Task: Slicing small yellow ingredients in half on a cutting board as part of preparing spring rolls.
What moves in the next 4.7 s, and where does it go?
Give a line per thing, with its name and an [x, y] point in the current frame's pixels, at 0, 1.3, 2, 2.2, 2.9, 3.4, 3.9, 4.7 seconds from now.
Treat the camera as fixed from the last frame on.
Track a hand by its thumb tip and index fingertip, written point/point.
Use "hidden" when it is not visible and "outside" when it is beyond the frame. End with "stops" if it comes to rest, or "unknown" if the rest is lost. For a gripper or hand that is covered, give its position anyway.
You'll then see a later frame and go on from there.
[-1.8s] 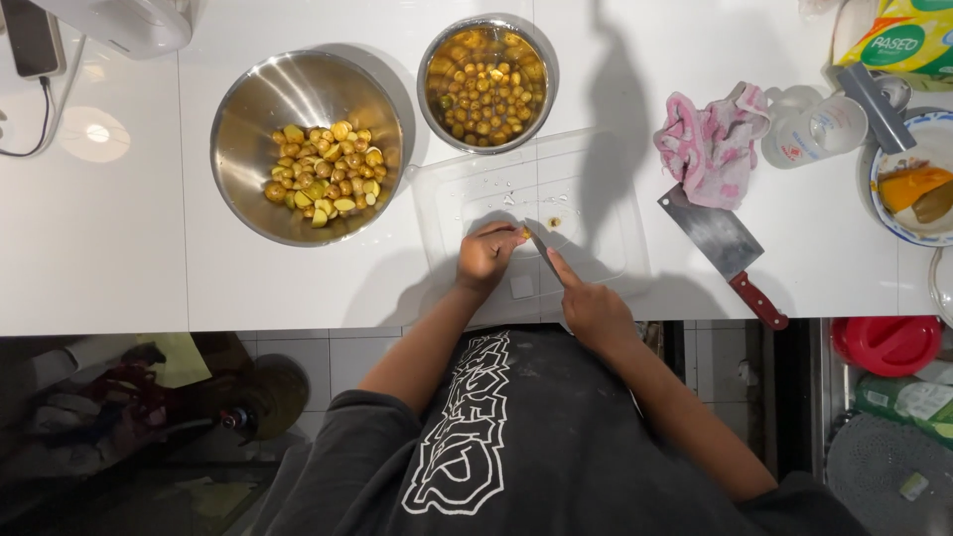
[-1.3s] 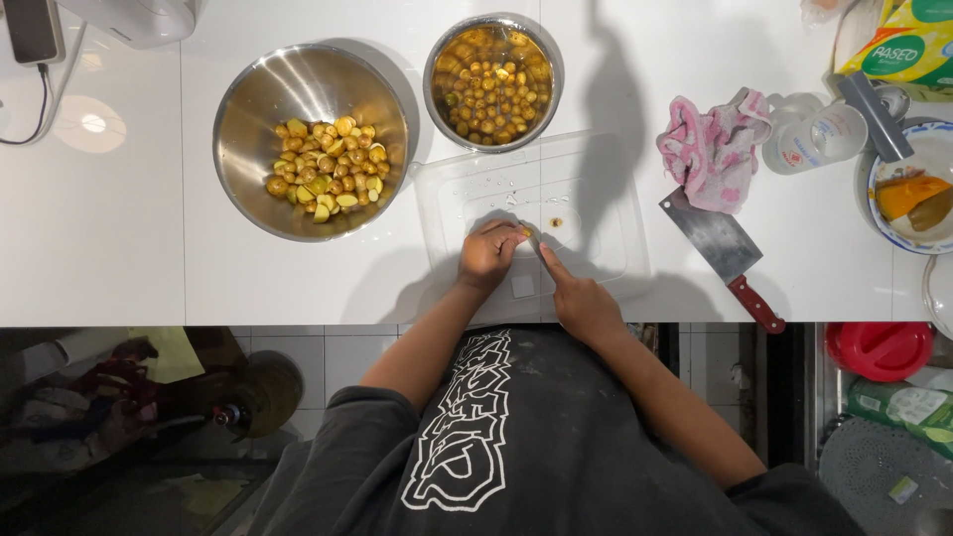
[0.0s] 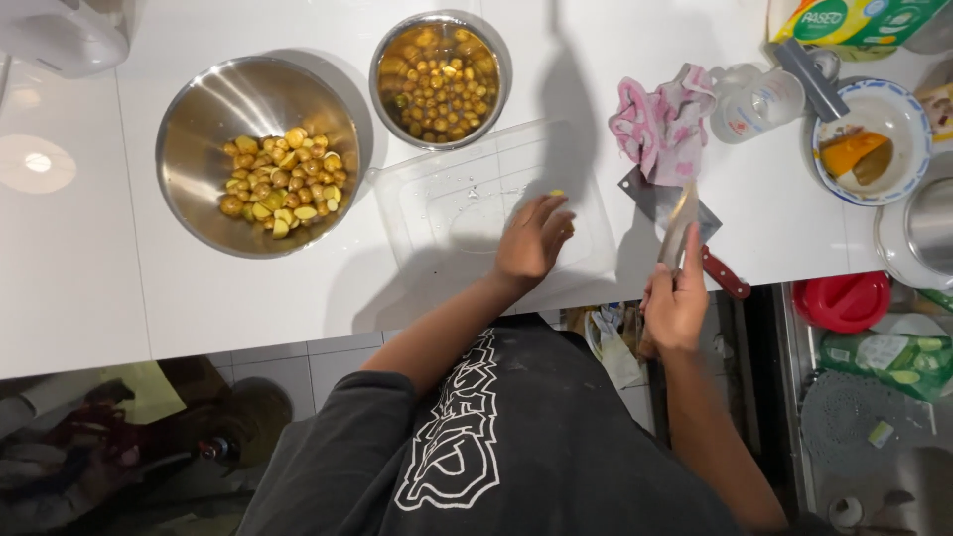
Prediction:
kitchen knife with pointed blade: [675, 243] [685, 255] [718, 279] [706, 272] [680, 273] [554, 253] [513, 252] [498, 251]
left hand: [570, 229]/[570, 216] [421, 102]/[433, 79] [420, 123]/[448, 120] [430, 116]/[438, 126] [415, 104]/[423, 103] [484, 231]/[488, 220] [493, 231]/[488, 225] [486, 229]/[479, 227]
right hand: [666, 269]/[693, 228] [673, 283]/[708, 238] [704, 307]/[745, 265] [694, 300]/[732, 256] [671, 304]/[703, 260] [571, 283]/[561, 238] [537, 282]/[513, 242] [523, 283]/[498, 239]

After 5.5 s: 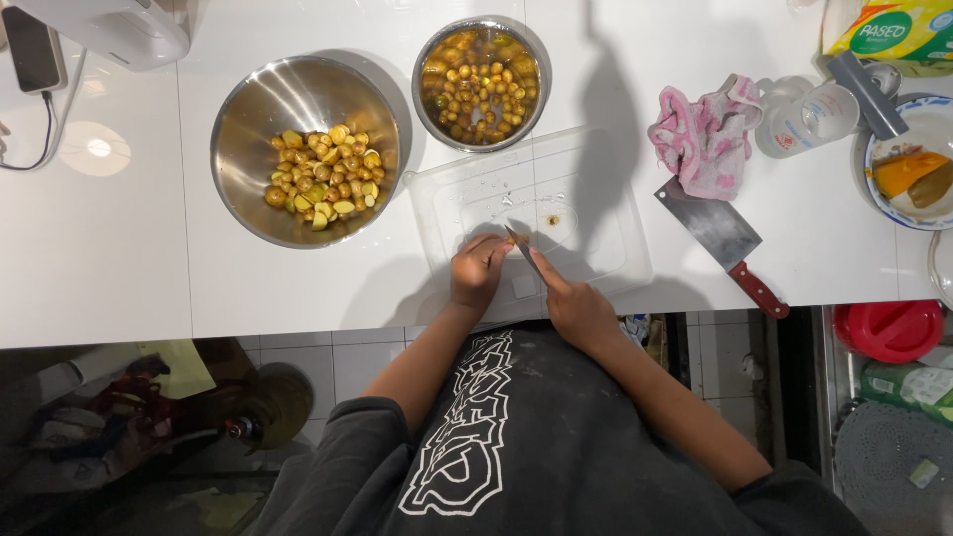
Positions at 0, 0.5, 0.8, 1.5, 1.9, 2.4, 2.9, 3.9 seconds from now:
kitchen knife with pointed blade: [532, 261] [519, 256] [517, 253] [553, 260] [617, 258] [623, 264] [632, 255] [686, 299]
left hand: [512, 243]/[509, 247] [512, 242]/[509, 248] [508, 242]/[506, 250] [521, 238]/[512, 229] [545, 234]/[535, 219] [485, 183]/[475, 187] [369, 128]/[374, 110] [468, 89]/[487, 79]
right hand: [558, 288]/[533, 248] [547, 290]/[522, 248] [547, 292]/[520, 249] [564, 283]/[551, 229] [626, 284]/[627, 236] [629, 296]/[634, 246] [638, 288]/[647, 237] [679, 331]/[703, 277]

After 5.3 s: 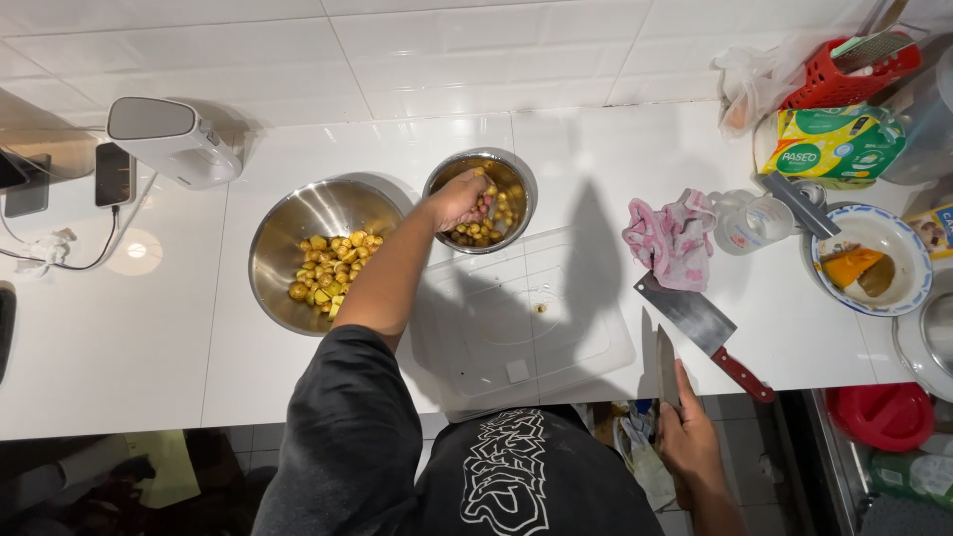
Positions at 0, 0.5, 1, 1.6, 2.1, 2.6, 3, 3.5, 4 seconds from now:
kitchen knife with pointed blade: [667, 378] [651, 368] [643, 367] [646, 369] [641, 367] [643, 372] [646, 362] [618, 354] [558, 342]
handful of small yellow potatoes: [485, 194] [467, 195] [455, 194] [466, 208] hidden hidden hidden hidden [520, 303]
left hand: [484, 188]/[487, 188] [443, 168]/[474, 172] [465, 206]/[458, 179] [442, 189]/[477, 177] [487, 219]/[457, 217] [478, 196]/[480, 199] [492, 151]/[486, 182] [530, 311]/[527, 317] [511, 331]/[494, 300]
right hand: [667, 405]/[683, 357] [653, 398]/[666, 347] [648, 398]/[655, 348] [651, 401]/[659, 350] [645, 396]/[650, 347] [648, 402]/[655, 357] [653, 391]/[658, 345] [628, 384]/[626, 340] [579, 370]/[560, 328]

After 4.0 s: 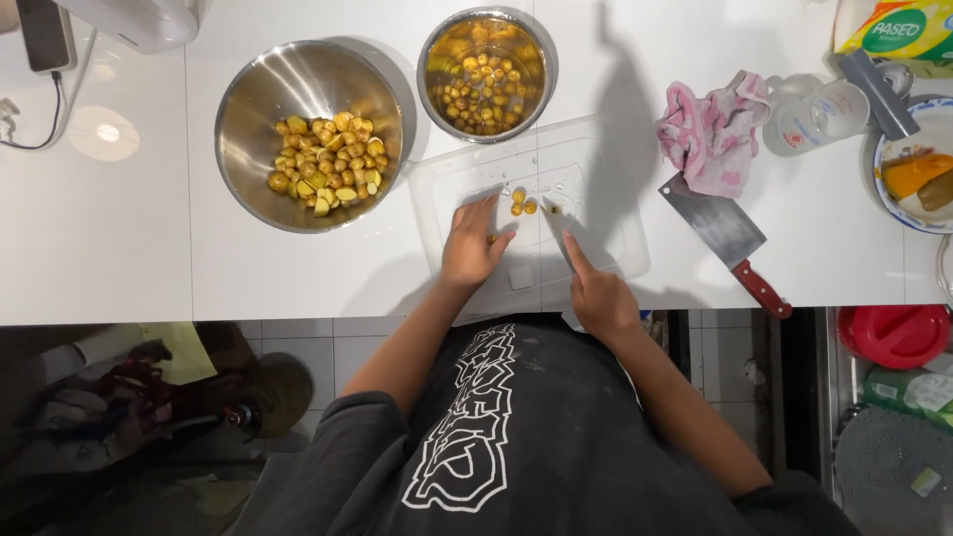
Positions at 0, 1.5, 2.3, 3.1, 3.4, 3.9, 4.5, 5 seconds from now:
kitchen knife with pointed blade: [563, 247] [545, 236] [530, 235] [555, 233] [596, 252] [603, 266] [603, 265] [611, 258]
left hand: [511, 234]/[494, 197] [529, 214]/[521, 198] [510, 214]/[512, 213] [501, 233]/[492, 207] [528, 203]/[519, 173] [532, 207]/[523, 204] [512, 200]/[503, 208] [346, 120]/[329, 129]
right hand: [583, 278]/[566, 232] [580, 275]/[552, 233] [551, 273]/[530, 225] [580, 279]/[561, 227] [605, 289]/[602, 233] [611, 300]/[611, 246] [613, 298]/[613, 244] [619, 293]/[623, 239]

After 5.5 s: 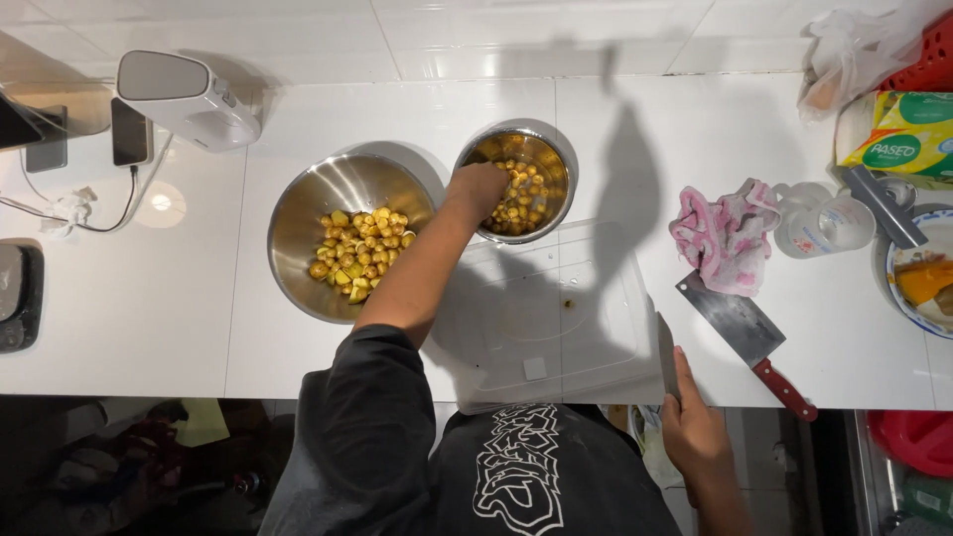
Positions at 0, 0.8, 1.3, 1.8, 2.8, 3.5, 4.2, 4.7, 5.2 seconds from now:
kitchen knife with pointed blade: [669, 366] [635, 351] [585, 347] [569, 335] [570, 332] [560, 336] [564, 331] [557, 340] [555, 345]
small yellow potato: hidden [500, 201] [551, 307] [544, 305] [538, 310] [541, 311] [519, 320] [534, 318] [533, 320]
left hand: [481, 192]/[491, 195] [501, 207]/[505, 192] [555, 314]/[556, 306] [548, 314]/[542, 313] [538, 315]/[538, 303] [540, 316]/[542, 316] [519, 329]/[518, 323] [537, 326]/[536, 322] [536, 326]/[538, 330]
right hand: [676, 397]/[683, 345] [644, 386]/[640, 329] [609, 386]/[593, 334] [594, 375]/[575, 329] [591, 372]/[574, 326] [584, 375]/[560, 330] [588, 374]/[568, 331] [586, 382]/[563, 341] [580, 387]/[556, 342]

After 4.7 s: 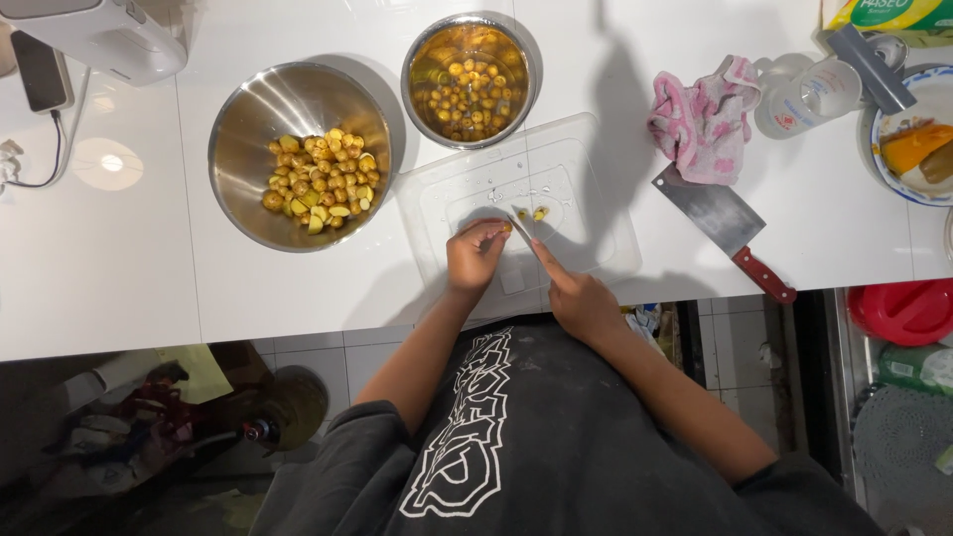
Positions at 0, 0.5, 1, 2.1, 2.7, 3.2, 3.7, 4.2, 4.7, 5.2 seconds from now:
kitchen knife with pointed blade: [529, 241] [527, 247] [529, 249] [684, 251] [775, 311] [943, 451] outside outside [865, 291] [862, 330]
small yellow potato: [506, 226] [506, 230] [498, 226] [282, 162] stops
left hand: [508, 231]/[507, 227] [508, 232]/[510, 236] [495, 232]/[494, 226] [549, 229]/[547, 205] [536, 213]/[535, 216] [734, 308]/[730, 309] [734, 340]/[732, 353] [717, 232]/[741, 220] [463, 123]/[479, 125] [471, 115]/[500, 115]
right hand: [561, 282]/[534, 241] [555, 287]/[527, 244] [557, 284]/[532, 244] [681, 289]/[697, 240] [763, 341]/[798, 301] [906, 468]/outside outside [921, 531]/outside [830, 319]/[909, 281] [825, 355]/[903, 325]

